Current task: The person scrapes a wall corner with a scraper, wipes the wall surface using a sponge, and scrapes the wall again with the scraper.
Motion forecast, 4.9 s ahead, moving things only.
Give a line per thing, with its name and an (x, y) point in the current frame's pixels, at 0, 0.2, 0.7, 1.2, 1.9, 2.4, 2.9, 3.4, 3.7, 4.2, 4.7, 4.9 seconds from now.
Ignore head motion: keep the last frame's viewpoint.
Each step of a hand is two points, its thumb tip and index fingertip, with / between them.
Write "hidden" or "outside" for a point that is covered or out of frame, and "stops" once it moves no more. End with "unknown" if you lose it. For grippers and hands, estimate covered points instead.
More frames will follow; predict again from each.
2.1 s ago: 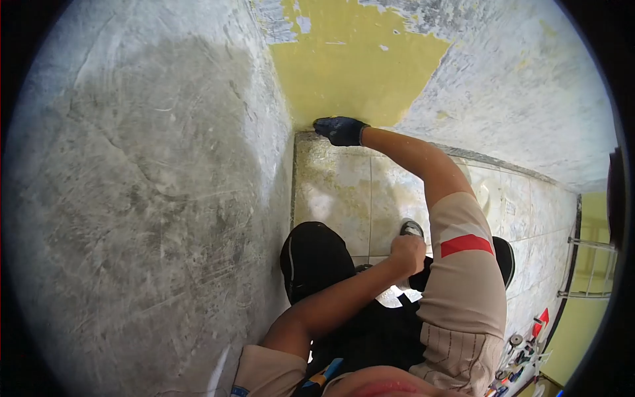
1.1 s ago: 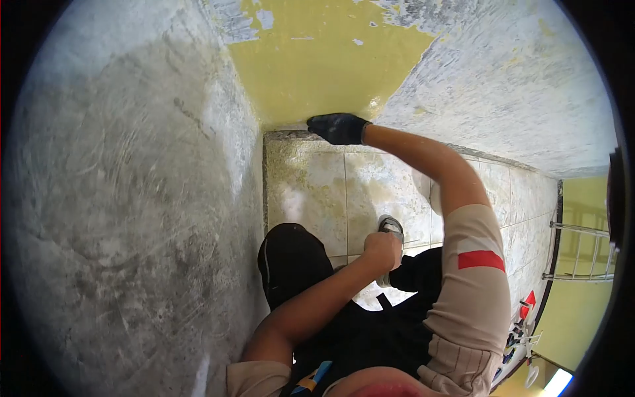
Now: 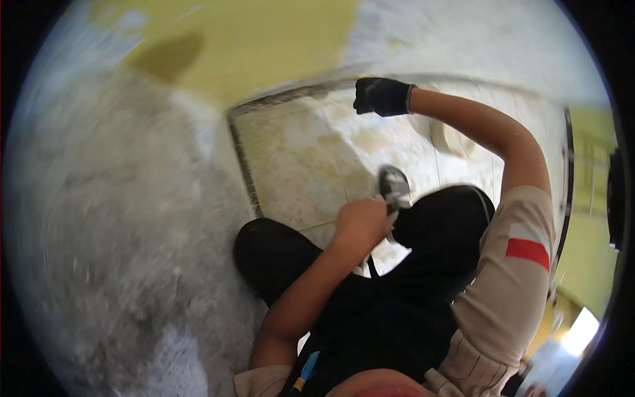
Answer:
yellow sponge: (363, 104) (408, 115) (422, 117) (423, 118) (413, 83) (411, 94) (414, 129) stops
metal scraper with orange handle: (389, 220) (387, 203) (391, 175) (425, 111) (403, 119) (404, 116) (367, 111) (349, 43) outside outside outside outside
left hand: (392, 222)/(375, 217) (389, 226)/(370, 219) (395, 194)/(376, 192) (435, 144)/(421, 134) (408, 144)/(402, 135) (405, 150)/(397, 143) (385, 133)/(370, 139) (358, 54)/(382, 58) (425, 14)/(360, 5) (491, 16)/outside (493, 28)/outside (496, 31)/outside
right hand: (362, 108)/(361, 107) (417, 123)/(405, 108) (437, 127)/(432, 119) (428, 128)/(425, 111) (430, 104)/(431, 84) (426, 95)/(414, 87) (424, 127)/(422, 112) (410, 99)/(394, 76) (433, 33)/(416, 7) (473, 15)/outside (467, 23)/outside (460, 27)/outside

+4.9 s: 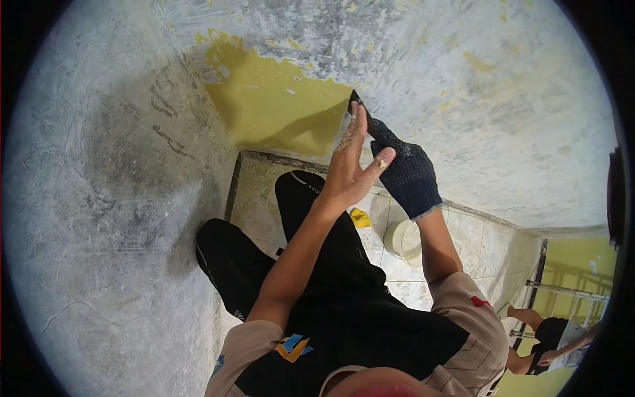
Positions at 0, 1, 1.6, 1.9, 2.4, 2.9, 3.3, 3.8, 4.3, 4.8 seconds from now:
metal scraper with orange handle: (365, 115) (375, 125) (370, 120) (357, 117) (362, 113) (366, 115) (372, 116) (373, 119) (370, 118) (355, 110)
left hand: (393, 154)/(358, 105) (396, 155)/(361, 111) (398, 160)/(362, 111) (393, 156)/(352, 106) (402, 159)/(360, 105) (404, 161)/(353, 103) (403, 150)/(362, 102) (400, 149)/(362, 108) (401, 149)/(357, 105) (392, 148)/(343, 97)
right hand: (377, 150)/(371, 120) (383, 149)/(376, 127) (382, 150)/(374, 129) (374, 146)/(366, 125) (380, 142)/(373, 122) (378, 140)/(370, 121) (387, 142)/(377, 124) (389, 143)/(381, 128) (385, 140)/(375, 125) (374, 134)/(364, 118)

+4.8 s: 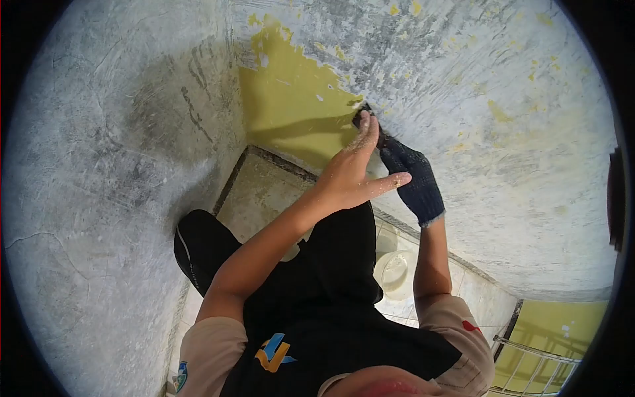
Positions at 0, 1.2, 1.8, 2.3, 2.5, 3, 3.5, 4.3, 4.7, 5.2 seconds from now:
metal scraper with orange handle: (378, 130) (363, 125) (355, 127) (339, 108) (356, 117) (345, 111) (345, 110) (346, 111) (344, 103) (362, 111)
left hand: (405, 173)/(370, 115) (390, 172)/(357, 110) (382, 171)/(346, 107) (381, 172)/(339, 100) (383, 177)/(343, 102) (379, 168)/(339, 98) (374, 165)/(337, 98) (372, 171)/(331, 97) (375, 172)/(338, 93) (376, 168)/(342, 93)
right hand: (389, 157)/(383, 140) (376, 149)/(370, 133) (366, 151)/(362, 134) (361, 146)/(350, 123) (363, 147)/(357, 129) (364, 156)/(353, 128) (358, 153)/(348, 124) (358, 153)/(346, 124) (365, 139)/(351, 115) (378, 147)/(359, 117)

